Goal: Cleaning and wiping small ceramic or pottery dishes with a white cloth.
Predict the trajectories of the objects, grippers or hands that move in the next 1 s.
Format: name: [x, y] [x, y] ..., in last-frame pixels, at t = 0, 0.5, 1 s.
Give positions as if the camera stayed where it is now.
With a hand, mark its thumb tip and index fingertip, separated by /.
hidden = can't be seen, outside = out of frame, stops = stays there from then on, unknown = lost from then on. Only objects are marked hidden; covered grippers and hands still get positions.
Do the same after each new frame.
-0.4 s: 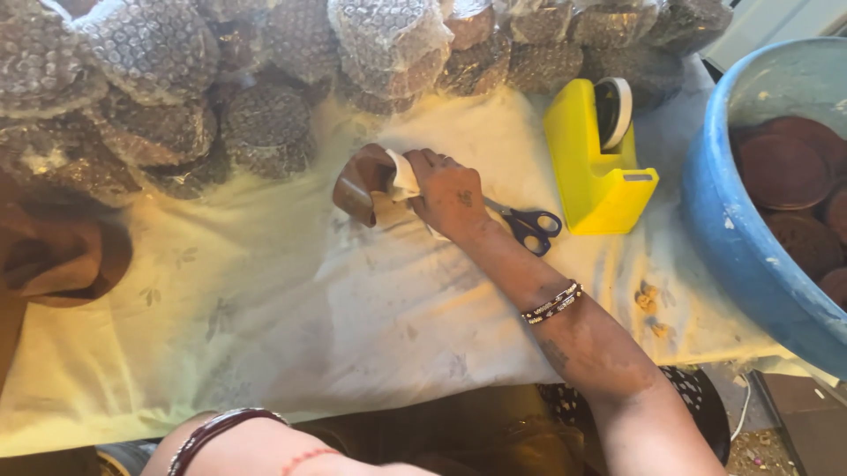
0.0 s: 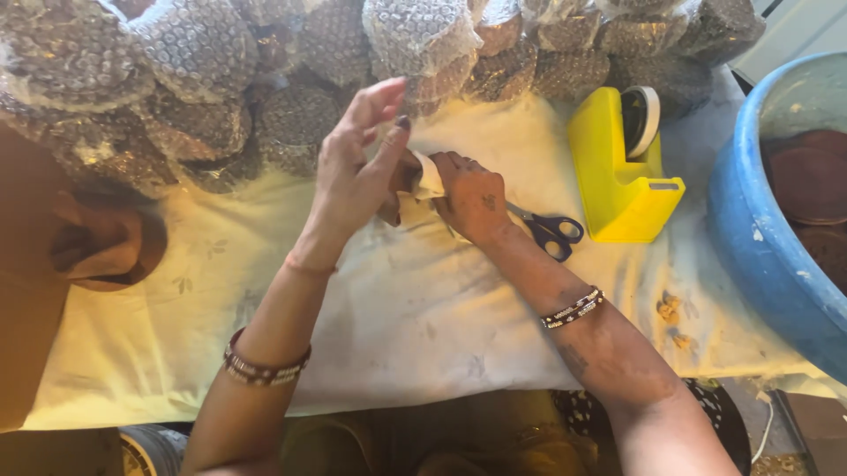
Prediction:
small brown clay cup: [398, 185] [416, 193] [429, 184]
white cloth: [427, 178] [430, 163] [461, 176]
left hand: [406, 128]/[401, 85] [396, 152]/[425, 152] [436, 188]/[431, 140]
right hand: [433, 200]/[434, 160] [437, 178]/[436, 146] [449, 172]/[444, 150]

